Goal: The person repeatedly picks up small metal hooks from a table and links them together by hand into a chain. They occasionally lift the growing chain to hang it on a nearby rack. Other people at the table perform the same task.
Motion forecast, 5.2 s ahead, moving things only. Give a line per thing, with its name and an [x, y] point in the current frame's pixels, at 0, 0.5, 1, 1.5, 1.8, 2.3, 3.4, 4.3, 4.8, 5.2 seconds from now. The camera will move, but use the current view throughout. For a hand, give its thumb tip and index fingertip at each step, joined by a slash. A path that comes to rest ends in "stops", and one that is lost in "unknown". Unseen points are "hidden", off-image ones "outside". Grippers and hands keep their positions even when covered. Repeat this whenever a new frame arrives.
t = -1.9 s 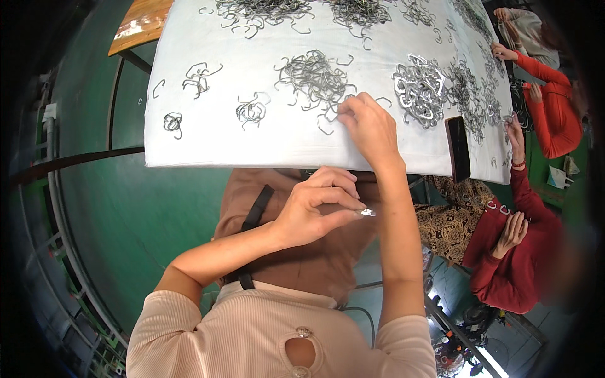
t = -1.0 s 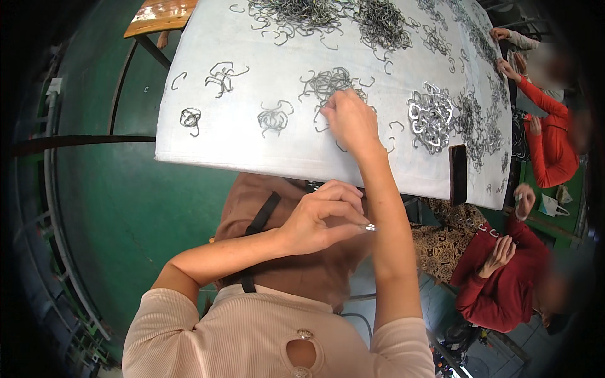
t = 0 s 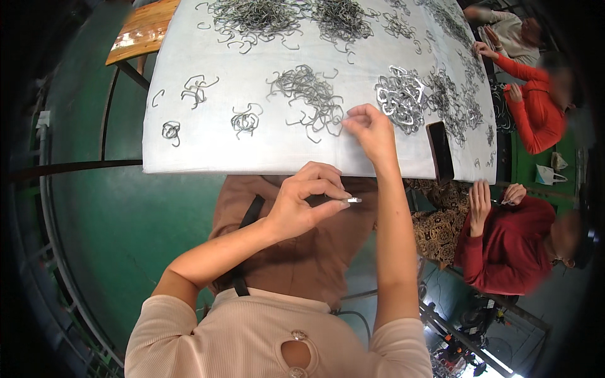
right hand: [347, 120]/[352, 114] [327, 97]/[328, 96] [287, 79]/[284, 77] [292, 79]/[291, 73] [328, 83]/[330, 71] [321, 104]/[322, 96] [325, 96]/[327, 94] [326, 82]/[325, 74] [354, 109]/[357, 104] [352, 112]/[354, 108]

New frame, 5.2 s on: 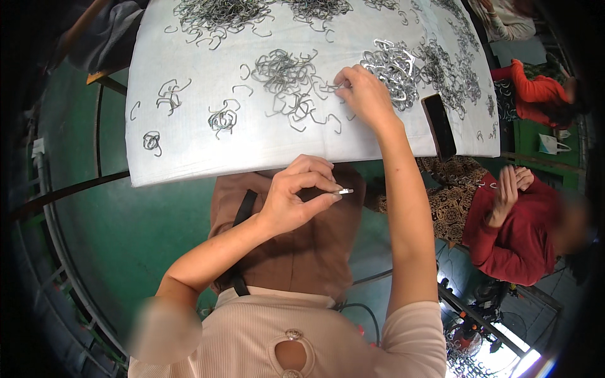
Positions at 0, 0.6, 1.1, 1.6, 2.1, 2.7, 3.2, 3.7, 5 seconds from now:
chain of linked metal hooks: [344, 191] [342, 191] [341, 193] [340, 196] [340, 198] [346, 194] [342, 196] [350, 188] [492, 235]
small C-shaped metal hook: [334, 123] [334, 123] [334, 123] [350, 114] [330, 108] [345, 134] [329, 129] stops
small C-shaped metal hook: hidden hidden hidden [353, 89] [353, 89] [353, 89] [348, 92] [386, 149] hidden
left hand: [332, 199]/[335, 193] [329, 200]/[332, 192] [328, 201]/[332, 194] [328, 203]/[330, 197] [329, 206]/[329, 198] [333, 202]/[335, 196] [331, 204]/[332, 197] [339, 195]/[340, 188] [377, 155]/[394, 147]
right hand: [338, 93]/[340, 88] [317, 96]/[315, 90] [343, 100]/[345, 95] [350, 114]/[355, 112] [328, 110]/[332, 109] [346, 134]/[352, 127] [352, 90]/[353, 86] [383, 155]/[392, 145] unknown

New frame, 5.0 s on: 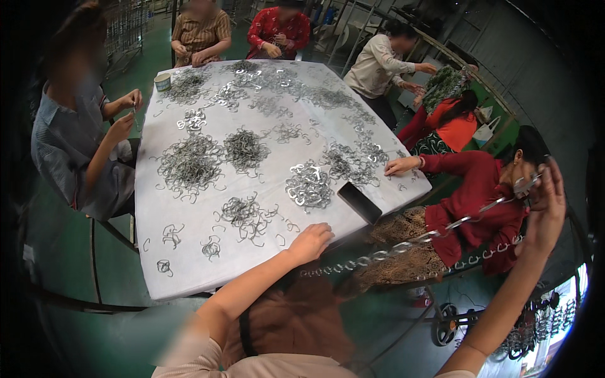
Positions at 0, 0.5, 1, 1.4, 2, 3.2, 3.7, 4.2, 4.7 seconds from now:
chain of linked metal hooks: [421, 240] [447, 305] [457, 342] [455, 372] [464, 377] outside stops
left hand: [326, 246]/[335, 235] [325, 252]/[341, 234] [327, 246]/[344, 236] [330, 245]/[345, 236] [328, 247]/[329, 240] [325, 243]/[329, 238] [322, 245]/[329, 239] [321, 242]/[326, 236] [313, 233]/[319, 232]

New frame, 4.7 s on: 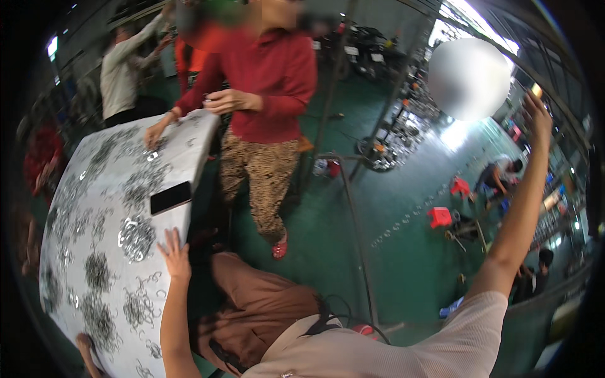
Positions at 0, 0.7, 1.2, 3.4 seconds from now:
chain of linked metal hooks: [435, 197] [465, 155] [457, 132] [402, 179]
left hand: [184, 253]/[186, 247] [181, 253]/[185, 246] [181, 257]/[185, 249] [177, 265]/[181, 249]
right hand: [528, 96]/[527, 88] [522, 64]/[521, 59] [511, 48]/[511, 44] [427, 178]/[428, 178]

